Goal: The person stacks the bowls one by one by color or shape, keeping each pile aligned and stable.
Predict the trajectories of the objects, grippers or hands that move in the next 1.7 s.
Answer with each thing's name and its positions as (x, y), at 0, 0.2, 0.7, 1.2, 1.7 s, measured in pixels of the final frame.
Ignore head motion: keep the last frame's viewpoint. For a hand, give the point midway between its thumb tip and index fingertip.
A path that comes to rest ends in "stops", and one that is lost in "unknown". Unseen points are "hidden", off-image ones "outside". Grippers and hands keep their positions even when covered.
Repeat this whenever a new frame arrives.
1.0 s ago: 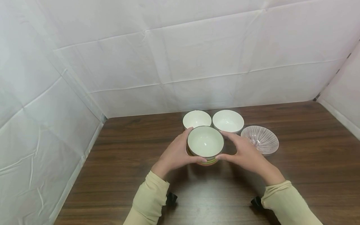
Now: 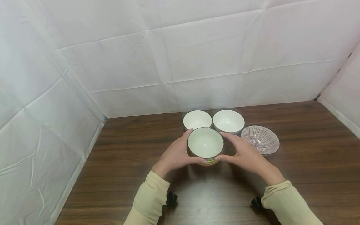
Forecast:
right hand: (216, 144) (217, 144) (220, 142) (233, 133) (248, 126)

